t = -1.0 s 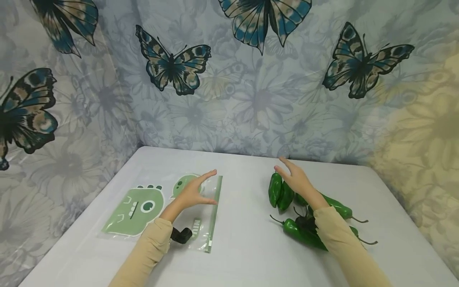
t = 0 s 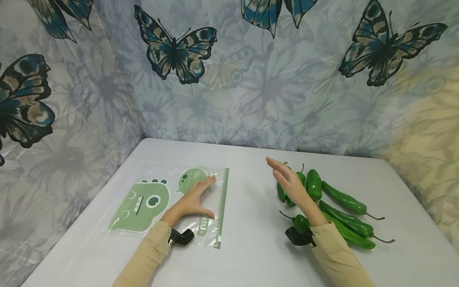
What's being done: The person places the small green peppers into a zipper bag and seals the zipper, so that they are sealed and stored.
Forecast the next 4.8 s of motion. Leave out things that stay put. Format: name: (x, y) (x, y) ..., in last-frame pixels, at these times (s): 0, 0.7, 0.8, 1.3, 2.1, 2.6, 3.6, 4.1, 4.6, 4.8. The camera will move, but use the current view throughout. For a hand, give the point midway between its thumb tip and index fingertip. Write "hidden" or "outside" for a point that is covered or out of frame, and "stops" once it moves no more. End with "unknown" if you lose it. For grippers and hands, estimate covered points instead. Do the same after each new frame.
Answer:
right hand: (276, 165) (266, 169) (264, 171) (253, 180) (231, 198) (225, 203) (220, 201) (221, 202) (225, 194) (224, 195)

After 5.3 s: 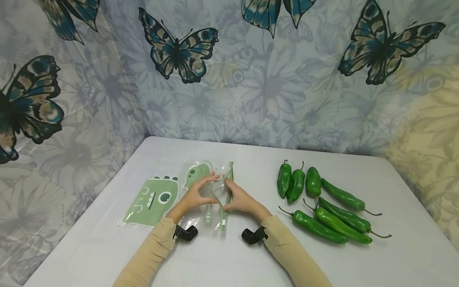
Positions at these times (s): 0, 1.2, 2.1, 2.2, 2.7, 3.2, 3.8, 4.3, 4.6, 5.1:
left hand: (224, 191) (218, 186) (217, 186) (218, 186) (218, 186) (218, 187) (219, 187) (219, 187) (219, 187) (217, 184)
right hand: (226, 194) (228, 193) (229, 192) (229, 192) (231, 191) (251, 196) (280, 197) (296, 204) (297, 208) (299, 210)

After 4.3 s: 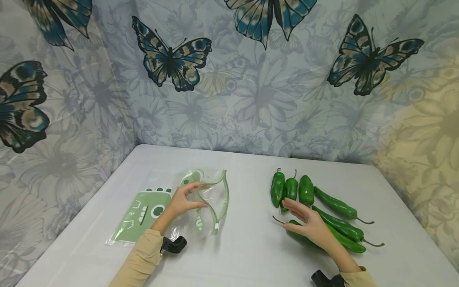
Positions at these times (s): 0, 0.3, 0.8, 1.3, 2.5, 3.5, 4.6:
long green pepper: (310, 239) (310, 239) (310, 239) (310, 239) (310, 239) (310, 237) (306, 229)
left hand: (212, 195) (212, 196) (211, 192) (203, 185) (197, 180) stops
right hand: (291, 212) (292, 216) (294, 218) (295, 218) (296, 223) (296, 226) (299, 217)

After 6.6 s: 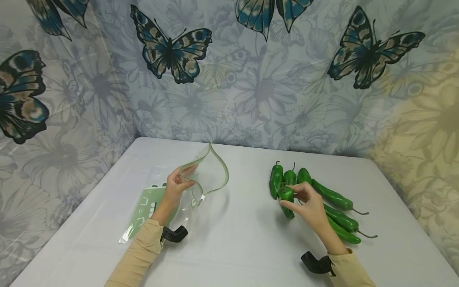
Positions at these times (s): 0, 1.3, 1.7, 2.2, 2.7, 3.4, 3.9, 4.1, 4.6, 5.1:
long green pepper: (287, 202) (278, 192) (273, 188) (269, 187) (266, 182) (260, 180) (252, 179) (248, 177) (242, 174) (235, 172)
left hand: (200, 173) (202, 173) (203, 175) (203, 175) (204, 176) (205, 177) (205, 177) (205, 176) (207, 178) (208, 179)
right hand: (293, 198) (289, 193) (286, 190) (283, 187) (282, 180) (279, 175) (273, 173) (269, 171) (263, 165) (255, 164)

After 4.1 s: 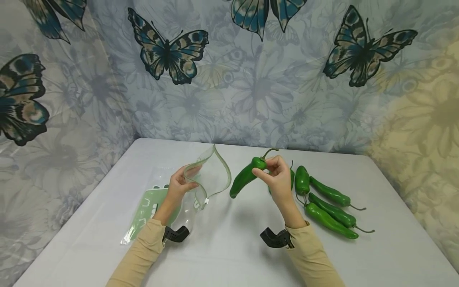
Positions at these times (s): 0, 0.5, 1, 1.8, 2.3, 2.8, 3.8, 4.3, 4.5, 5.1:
long green pepper: (245, 175) (240, 172) (233, 171) (228, 176) (222, 179) (217, 184) (213, 192) (211, 194) (209, 195) (205, 199)
right hand: (266, 168) (260, 163) (252, 162) (246, 165) (240, 170) (235, 174) (229, 182) (225, 185) stops

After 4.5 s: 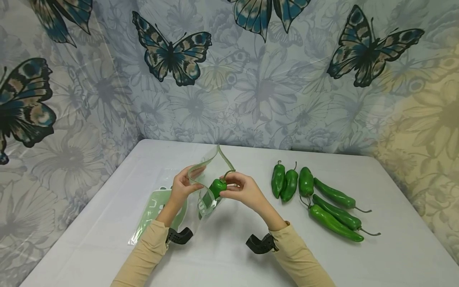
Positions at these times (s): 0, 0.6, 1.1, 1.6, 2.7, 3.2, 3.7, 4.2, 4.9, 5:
long green pepper: (212, 196) (208, 200) (205, 203) (204, 207) (198, 216) stops
right hand: (227, 187) (227, 188) (225, 186) (222, 189) (214, 195) (223, 187) (242, 186) (263, 186) (277, 192) (280, 194)

